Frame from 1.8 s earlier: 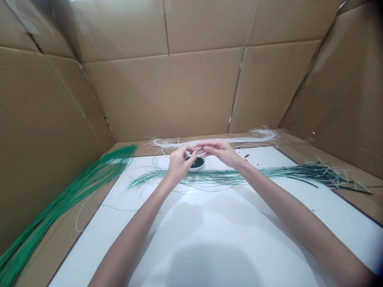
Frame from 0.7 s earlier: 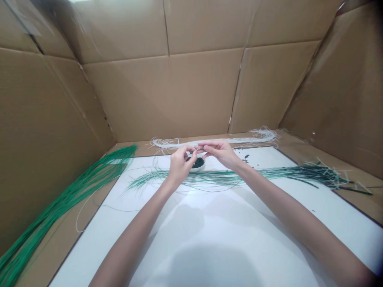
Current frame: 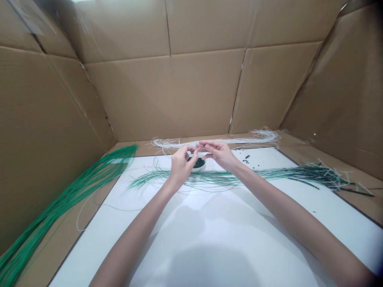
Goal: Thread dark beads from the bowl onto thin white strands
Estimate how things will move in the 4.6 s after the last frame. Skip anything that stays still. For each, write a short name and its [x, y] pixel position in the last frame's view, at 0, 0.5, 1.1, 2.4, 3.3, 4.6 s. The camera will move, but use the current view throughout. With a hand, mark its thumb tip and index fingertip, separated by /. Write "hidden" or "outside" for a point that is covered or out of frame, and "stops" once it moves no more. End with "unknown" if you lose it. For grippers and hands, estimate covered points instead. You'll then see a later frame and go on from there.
thin white-tipped strand: [196, 150] [198, 150] [197, 150] [197, 150] [182, 154] [201, 149]
left hand: [196, 152]/[196, 153] [198, 152]/[198, 155] [197, 152]/[197, 154] [197, 153]/[197, 154] [184, 155]/[185, 156] [200, 150]/[201, 153]
right hand: [205, 146]/[199, 143] [204, 148]/[198, 144] [206, 147]/[200, 143] [205, 146]/[200, 141] [197, 159]/[193, 161] [209, 148]/[206, 146]

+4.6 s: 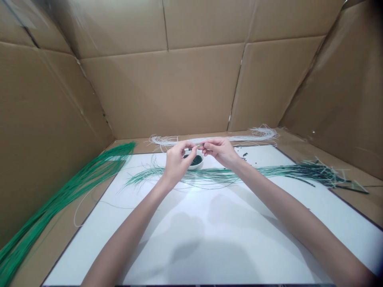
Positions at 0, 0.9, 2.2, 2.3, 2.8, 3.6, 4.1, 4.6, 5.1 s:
thin white-tipped strand: [196, 147] [197, 149] [193, 152] [191, 152] [179, 150] [182, 148] [195, 145] stops
small dark bead: hidden hidden hidden hidden hidden [192, 153] [203, 145] stops
left hand: [195, 148]/[196, 150] [197, 150]/[197, 153] [195, 153]/[193, 153] [192, 152]/[192, 154] [179, 151]/[181, 153] [182, 149]/[184, 150] [193, 146]/[195, 147] stops
right hand: [204, 145]/[201, 144] [202, 148]/[202, 147] [199, 150]/[201, 153] [199, 150]/[199, 152] [191, 166]/[187, 166] [192, 153]/[190, 153] [204, 145]/[199, 148] stops

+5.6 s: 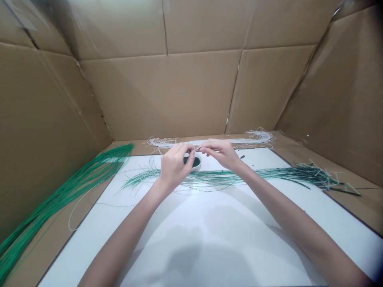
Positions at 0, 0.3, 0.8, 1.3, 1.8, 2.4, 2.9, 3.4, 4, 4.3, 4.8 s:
thin white-tipped strand: [194, 149] [195, 149] [196, 150] [196, 151] [196, 151] [197, 150] [194, 151] [195, 151] [191, 149] [181, 152] [177, 152]
small dark bead: [199, 148] [199, 149] [199, 150] [200, 150] [199, 150] [199, 149] [201, 151] [202, 149] [202, 149] [200, 191] [200, 191]
left hand: [193, 151]/[194, 153] [194, 153]/[196, 154] [195, 153]/[197, 154] [196, 153]/[197, 155] [196, 154]/[198, 154] [198, 154]/[199, 151] [195, 154]/[193, 154] [196, 156]/[192, 152] [191, 151]/[192, 153] [182, 153]/[184, 155] [178, 152]/[179, 154]
right hand: [201, 150]/[197, 152] [202, 150]/[199, 152] [202, 151]/[200, 152] [203, 151]/[200, 154] [202, 151]/[200, 152] [203, 150]/[200, 152] [203, 152]/[202, 154] [203, 150]/[202, 153] [202, 151]/[203, 149] [197, 176]/[195, 172] [204, 194]/[199, 193]

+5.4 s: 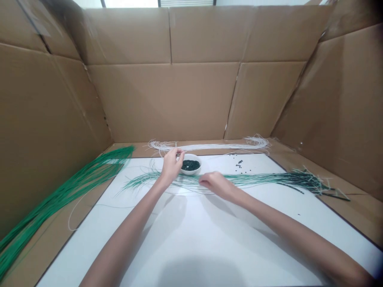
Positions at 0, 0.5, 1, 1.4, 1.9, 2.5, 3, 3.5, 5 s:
thin white-tipped strand: [183, 152] [194, 149] [200, 151] [200, 151] [201, 151] [200, 152] [201, 152] [201, 153] [182, 150]
small dark bead: [199, 183] [204, 147] [209, 148] [209, 149] [208, 149] [207, 151] [205, 152] [204, 152] hidden
left hand: [183, 153]/[184, 154] [194, 150]/[194, 151] [199, 153]/[201, 154] [200, 153]/[201, 154] [200, 153]/[201, 155] [199, 155]/[201, 155] [200, 156]/[202, 157] [201, 156]/[203, 157] [184, 152]/[185, 156]
right hand: [203, 182]/[200, 187] [206, 150]/[204, 148] [213, 150]/[209, 148] [212, 150]/[210, 149] [211, 151]/[209, 149] [209, 153]/[207, 151] [208, 154]/[206, 153] [206, 154]/[205, 154] unknown

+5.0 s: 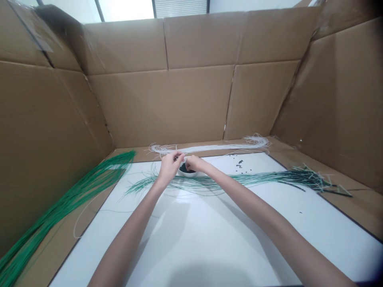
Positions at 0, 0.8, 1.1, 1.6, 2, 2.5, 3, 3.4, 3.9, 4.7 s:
thin white-tipped strand: [182, 154] [189, 150] [193, 151] [194, 152] [194, 152] [192, 152] [193, 154] stops
left hand: [184, 155]/[185, 160] [189, 151]/[190, 153] [193, 153]/[194, 154] [195, 154]/[196, 156] [194, 155]/[195, 156] [193, 155]/[194, 156] [191, 157]/[193, 159] [193, 156]/[196, 157] [194, 156]/[196, 157] [196, 156]/[198, 158]

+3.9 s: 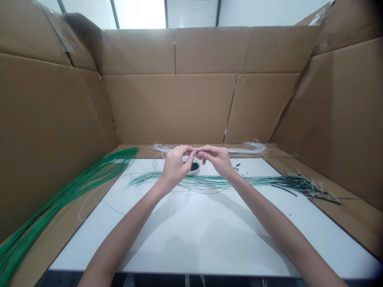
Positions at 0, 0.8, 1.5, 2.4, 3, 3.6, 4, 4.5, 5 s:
small dark bead: [197, 151] [199, 151] [198, 151] [202, 149] [203, 149] [204, 149] [204, 148] [204, 149] [201, 152]
right hand: [200, 154]/[196, 152] [201, 152]/[196, 155] [200, 152]/[198, 154] [203, 151]/[201, 155] [203, 151]/[200, 145] [206, 150]/[205, 148] [206, 150]/[205, 148] [206, 150]/[205, 148] [203, 154]/[200, 151]

